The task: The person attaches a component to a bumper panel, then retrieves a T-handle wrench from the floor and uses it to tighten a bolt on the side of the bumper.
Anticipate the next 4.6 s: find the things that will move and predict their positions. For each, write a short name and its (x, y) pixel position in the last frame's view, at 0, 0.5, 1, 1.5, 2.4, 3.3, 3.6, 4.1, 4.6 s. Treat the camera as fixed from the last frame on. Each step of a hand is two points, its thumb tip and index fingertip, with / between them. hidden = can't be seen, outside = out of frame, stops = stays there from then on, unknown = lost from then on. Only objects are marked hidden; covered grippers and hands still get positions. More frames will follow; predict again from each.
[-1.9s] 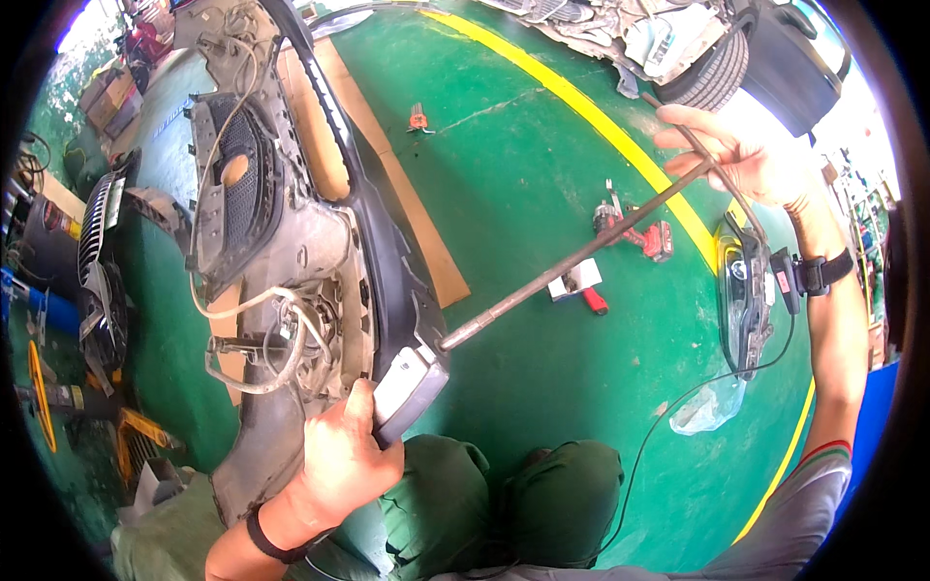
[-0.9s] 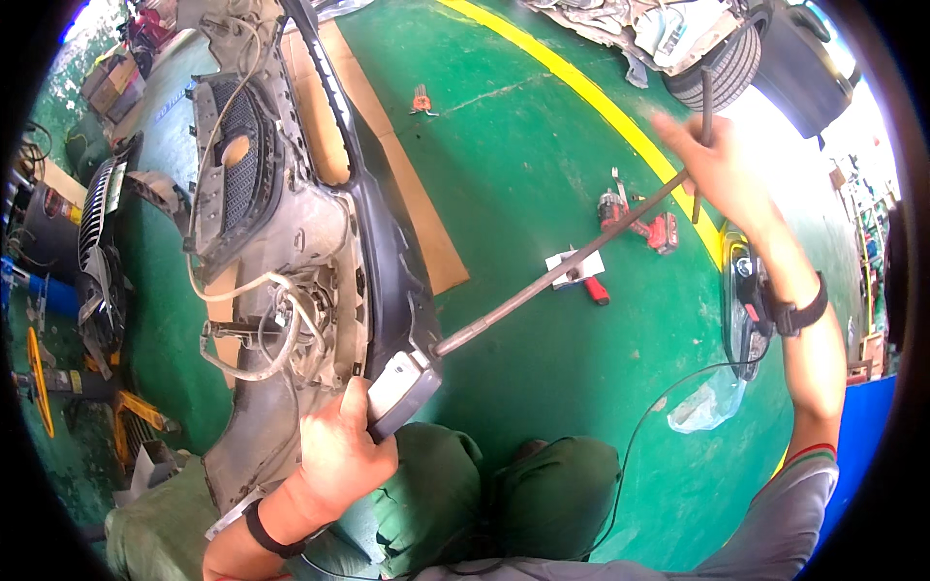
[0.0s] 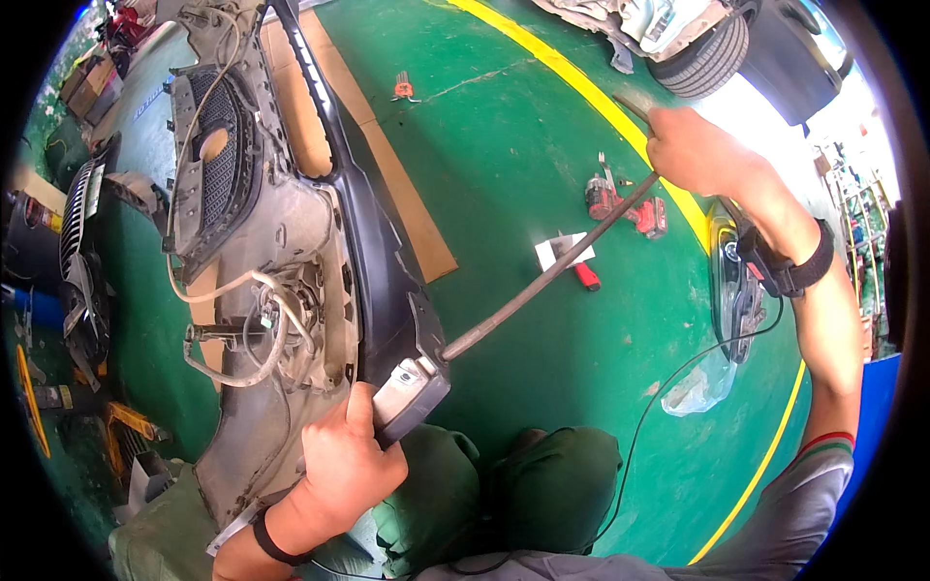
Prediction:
metal T-handle wrench: (571, 257) (583, 255) (587, 252) (583, 254) (570, 253) (577, 260) (578, 263) (572, 280) (631, 339)
left hand: (382, 433)/(368, 409) (375, 436)/(366, 406) (375, 436)/(363, 409) (380, 435)/(367, 408) (376, 436)/(365, 406) (392, 430)/(380, 402) (395, 428)/(385, 399) (402, 422)/(398, 402) (407, 421)/(403, 399)
right hand: (657, 144)/(660, 139) (696, 159)/(669, 117) (697, 172)/(679, 101) (692, 138)/(685, 149) (661, 135)/(667, 154) (664, 155)/(682, 156) (660, 175)/(684, 182) (650, 214)/(662, 226) (639, 357)/(645, 361)

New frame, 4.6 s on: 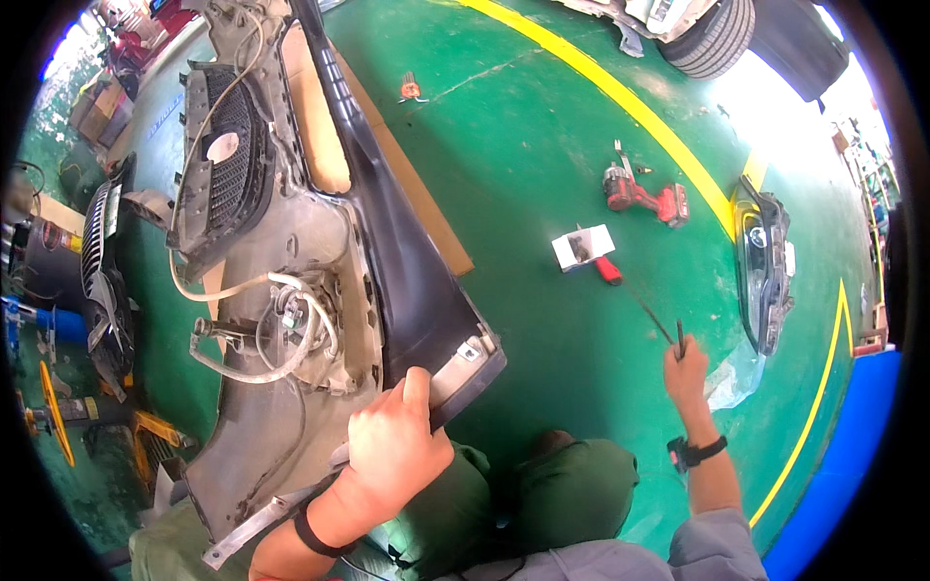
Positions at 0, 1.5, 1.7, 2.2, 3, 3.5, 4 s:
black car bumper panel: (308, 225) (273, 238) (277, 240) (281, 243) (286, 233) (298, 230) (294, 230)
left hand: (423, 423)/(417, 399) (339, 497)/(268, 462) (332, 512)/(290, 493) (328, 515)/(309, 520) (334, 514)/(305, 522) (330, 512)/(302, 522) (332, 516)/(317, 521)
right hand: (672, 348)/(678, 352) (448, 306)/(455, 313) (461, 317)/(464, 322) (452, 326)/(457, 330) (436, 328)/(438, 334) (528, 242)/(505, 213) (489, 327)/(463, 327)

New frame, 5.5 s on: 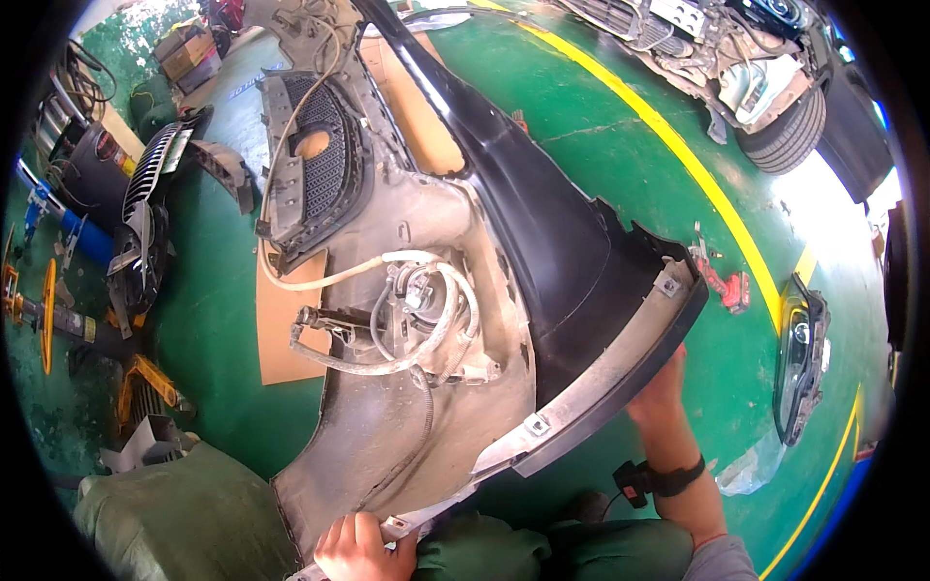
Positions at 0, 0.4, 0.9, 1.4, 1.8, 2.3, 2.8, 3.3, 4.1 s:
metal T-handle wrench: hidden hidden (702, 424) (702, 424) (702, 424) (689, 423) (683, 421) (676, 422) (669, 426)
black car bumper panel: (404, 215) (411, 207) (464, 160) (521, 119) stops
left hand: (410, 522)/(379, 534) (389, 521)/(365, 523) (505, 538)/(457, 521) (601, 503)/(613, 449) (583, 485)/(584, 443) (615, 475)/(617, 435) (620, 477)/(623, 438) stops
right hand: (651, 321)/(634, 301) (648, 348)/(672, 286) (655, 363)/(685, 297) (605, 331)/(600, 325) (653, 431)/(653, 433) (654, 458)/(658, 464) (654, 460)/(658, 465) stops

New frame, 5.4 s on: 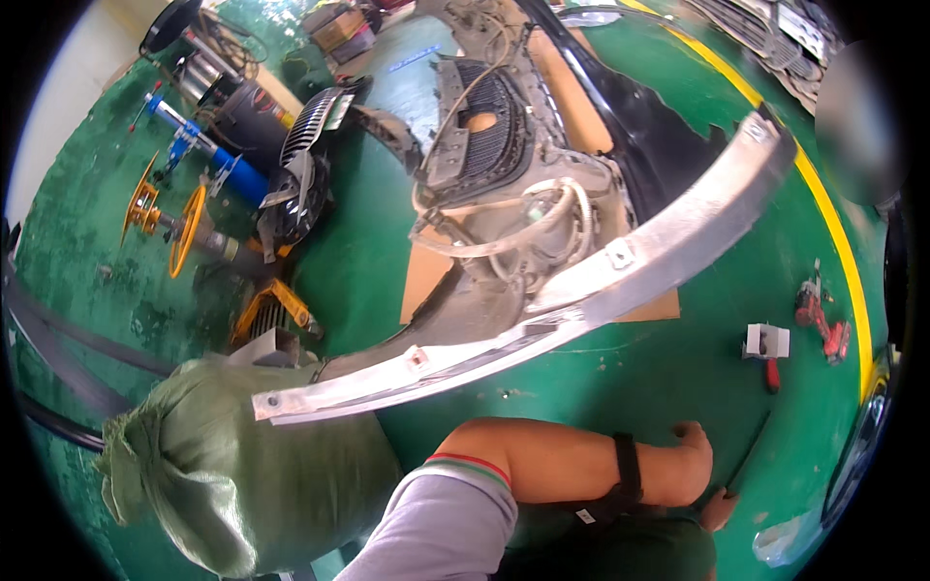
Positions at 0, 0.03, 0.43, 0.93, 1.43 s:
metal T-handle wrench: (745, 456) (747, 455) (769, 422) stops
black car bumper panel: (538, 182) (538, 182) (538, 182) (542, 158) (545, 161)
left hand: (661, 495)/(670, 475) (661, 495)/(671, 475) (670, 492)/(680, 478) (682, 487)/(691, 488) (675, 478)/(694, 472)
right hand: (729, 490)/(731, 495) (732, 489)/(734, 493) (835, 320)/(838, 296) (528, 296)/(577, 287) (554, 293)/(603, 301)

